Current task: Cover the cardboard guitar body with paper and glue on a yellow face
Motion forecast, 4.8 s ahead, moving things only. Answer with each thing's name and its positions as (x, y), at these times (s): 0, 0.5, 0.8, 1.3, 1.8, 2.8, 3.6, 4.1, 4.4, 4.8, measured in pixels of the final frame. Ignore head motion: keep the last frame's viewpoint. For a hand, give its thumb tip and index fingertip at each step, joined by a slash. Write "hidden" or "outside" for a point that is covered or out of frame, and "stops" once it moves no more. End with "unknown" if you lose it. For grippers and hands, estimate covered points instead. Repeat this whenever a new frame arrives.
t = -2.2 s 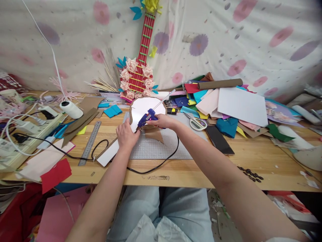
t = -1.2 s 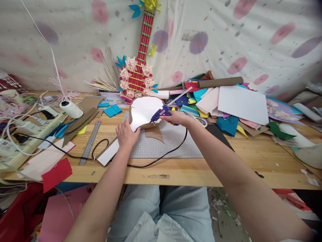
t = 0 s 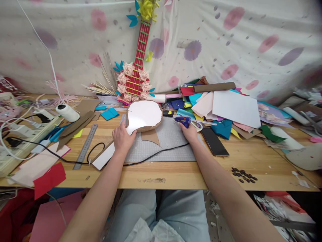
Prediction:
right hand: (180, 122)/(183, 125) (175, 131)/(182, 132) (148, 127)/(151, 125) (146, 126)/(148, 127) (147, 126)/(149, 127) (152, 123)/(150, 121) (146, 136)/(141, 126) (143, 139)/(139, 130) (143, 137)/(139, 130) (144, 135)/(141, 129)

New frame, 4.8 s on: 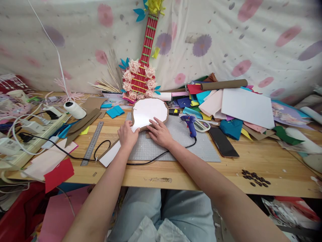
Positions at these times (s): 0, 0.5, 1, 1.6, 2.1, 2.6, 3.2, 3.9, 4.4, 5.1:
left hand: (138, 129)/(132, 122) (138, 128)/(132, 123) (140, 127)/(132, 122) (140, 127)/(133, 122) (130, 123)/(131, 123) (140, 126)/(133, 124) (135, 123)/(134, 121) (148, 124)/(137, 113) (144, 122)/(138, 114) (119, 113)/(119, 114)
right hand: (150, 133)/(146, 127) (149, 133)/(145, 126) (147, 134)/(144, 128) (149, 133)/(146, 126) (156, 120)/(157, 123) (142, 123)/(148, 122) (154, 117)/(155, 121) (163, 119)/(165, 123) (162, 118)/(163, 119) (168, 118)/(166, 117)

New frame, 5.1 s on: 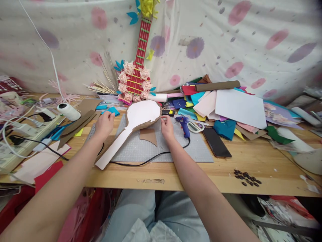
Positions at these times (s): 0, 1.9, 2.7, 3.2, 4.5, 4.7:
left hand: (113, 114)/(113, 116) (122, 102)/(122, 104) (126, 120)/(122, 125) (135, 123)/(137, 125) (129, 124)/(136, 130) (127, 125)/(136, 132)
right hand: (162, 119)/(160, 118) (161, 121)/(162, 121) (160, 130)/(163, 131) (162, 128)/(165, 131) (165, 119)/(164, 120) (165, 116)/(163, 117)

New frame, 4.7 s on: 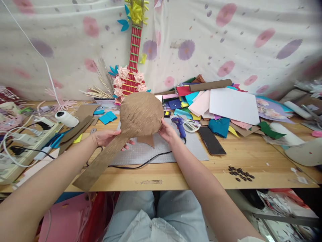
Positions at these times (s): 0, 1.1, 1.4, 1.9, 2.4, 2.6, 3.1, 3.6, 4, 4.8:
blue hot glue gun: (179, 124) (179, 124) (179, 124) (179, 124) (179, 124) (179, 124) (178, 122) (160, 125) (155, 128) (153, 128)
paper-covered cardboard guitar body: (135, 121) (136, 120) (140, 119) (145, 121) (144, 121) (144, 122) (142, 122) stops
left hand: (124, 130)/(132, 136) (127, 113)/(129, 121) (134, 119)/(126, 111) (143, 133)/(134, 113) (143, 132)/(134, 114) (139, 129)/(135, 121) (140, 129)/(136, 127) (139, 131)/(137, 126) (131, 131)/(133, 127) (127, 129)/(131, 127)

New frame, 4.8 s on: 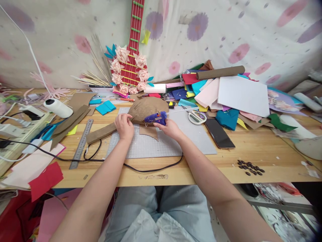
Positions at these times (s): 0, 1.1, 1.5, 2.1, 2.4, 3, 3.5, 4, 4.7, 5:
blue hot glue gun: (157, 118) (168, 115) (176, 115) (187, 114) stops
paper-covered cardboard guitar body: (142, 113) (144, 112) (143, 113) (142, 112) (141, 113) (136, 113) (138, 114) stops
small brown cardboard scrap: (149, 132) (149, 132) (149, 132) (149, 132) (149, 132) (156, 126) (146, 117) (149, 116) (152, 128) (154, 127)
left hand: (128, 120)/(132, 118) (136, 119)/(134, 112) (127, 121)/(128, 111) (132, 122)/(126, 117) (133, 123)/(126, 116) (128, 125)/(118, 119) (131, 126)/(123, 119) stops
right hand: (153, 123)/(158, 126) (163, 118)/(164, 124) unknown

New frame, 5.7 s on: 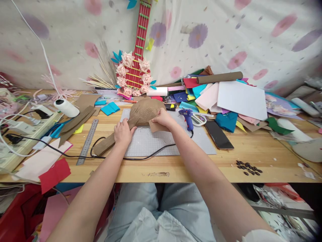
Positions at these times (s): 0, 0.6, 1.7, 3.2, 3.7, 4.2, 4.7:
small brown cardboard scrap: (156, 126) (158, 122) (157, 125) (154, 130) (153, 130) (147, 122) (145, 115)
right hand: (152, 122)/(156, 115) (153, 118)/(157, 111) (150, 122)/(154, 113) (151, 124)/(156, 118) (150, 124)/(156, 119) (146, 116)/(150, 110) (142, 110)/(147, 100)

